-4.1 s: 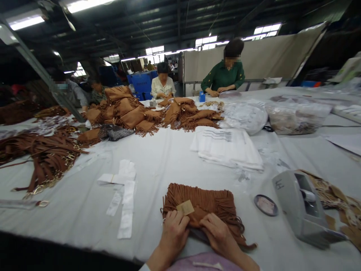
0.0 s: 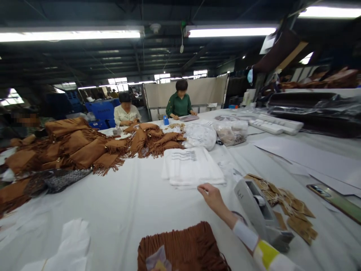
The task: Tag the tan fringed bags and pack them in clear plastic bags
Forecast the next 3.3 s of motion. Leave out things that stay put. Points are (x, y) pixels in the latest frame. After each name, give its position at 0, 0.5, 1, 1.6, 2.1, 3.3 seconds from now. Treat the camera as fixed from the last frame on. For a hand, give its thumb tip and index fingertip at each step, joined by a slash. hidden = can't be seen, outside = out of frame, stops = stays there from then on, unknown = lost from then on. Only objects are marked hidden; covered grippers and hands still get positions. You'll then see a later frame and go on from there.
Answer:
clear plastic bag with printed warning: (191, 166) (191, 165) (189, 164) (183, 168) (172, 163) (172, 206)
right hand: (199, 188)/(197, 190) (188, 169)/(191, 170) (190, 151)/(190, 154) (186, 152)/(184, 152) (194, 157)/(195, 156) (207, 229)/(209, 232)

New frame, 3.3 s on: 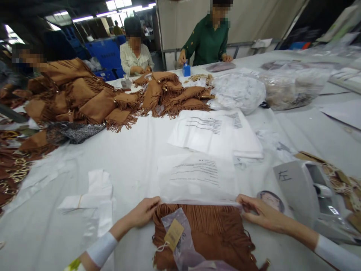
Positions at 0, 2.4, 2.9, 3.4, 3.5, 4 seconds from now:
tan fringed bag with tag: (203, 237) (203, 237) (199, 227) (195, 219) (188, 185) (185, 187)
clear plastic bag with printed warning: (196, 179) hidden hidden (196, 220) (191, 190) (186, 203)

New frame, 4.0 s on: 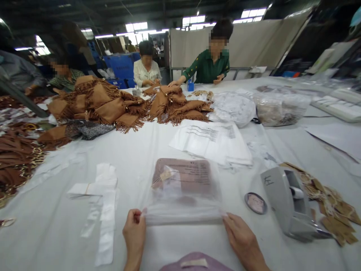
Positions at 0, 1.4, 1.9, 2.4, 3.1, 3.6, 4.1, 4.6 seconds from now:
tan fringed bag with tag: (182, 181) (184, 191) (185, 190) (182, 193) (180, 190) stops
clear plastic bag with printed warning: (182, 190) (183, 199) (185, 197) (186, 205) (189, 207) (187, 208) (181, 204) (185, 209)
left hand: (145, 209)/(142, 214) (204, 236)/(205, 236) (173, 233)/(174, 224) (175, 228)/(173, 232) (218, 212)/(219, 194) (178, 227)/(172, 204) (149, 245)/(145, 237) (129, 262)/(130, 247)
right hand: (228, 222)/(221, 214) (198, 205)/(185, 197) (205, 220)/(196, 211) (232, 224)/(226, 215) (258, 253)/(250, 254) (234, 235)/(232, 222) (177, 209)/(171, 193) (233, 236)/(222, 221)

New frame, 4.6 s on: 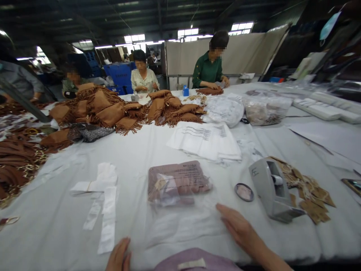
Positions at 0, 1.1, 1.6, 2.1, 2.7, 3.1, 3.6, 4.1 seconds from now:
tan fringed bag with tag: (178, 183) (178, 183) (176, 202) (178, 204) (175, 202) (176, 203) stops
clear plastic bag with printed warning: (180, 199) (179, 202) (177, 206) (179, 206) (179, 203) (179, 204) (179, 208) (179, 208)
strip of clear tape: hidden hidden hidden hidden hidden (304, 220) (281, 225) (201, 198)
left hand: (129, 249)/(131, 234) (147, 218)/(149, 222) (143, 206)/(144, 214) (202, 234)/(204, 211) (193, 225)/(200, 213) (194, 226)/(201, 214) (197, 229)/(203, 214) (197, 230)/(202, 212)
right hand: (223, 220)/(213, 207) (214, 203)/(213, 208) (216, 202)/(214, 208) unknown

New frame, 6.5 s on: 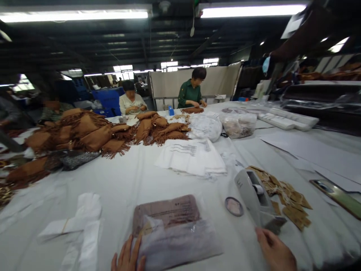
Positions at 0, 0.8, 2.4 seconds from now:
clear plastic bag with printed warning: (174, 232) (166, 233) (166, 231)
strip of clear tape: (257, 228) (134, 233) (138, 233)
right hand: (256, 229)/(256, 234) (140, 234)/(140, 237) (143, 233)/(145, 233)

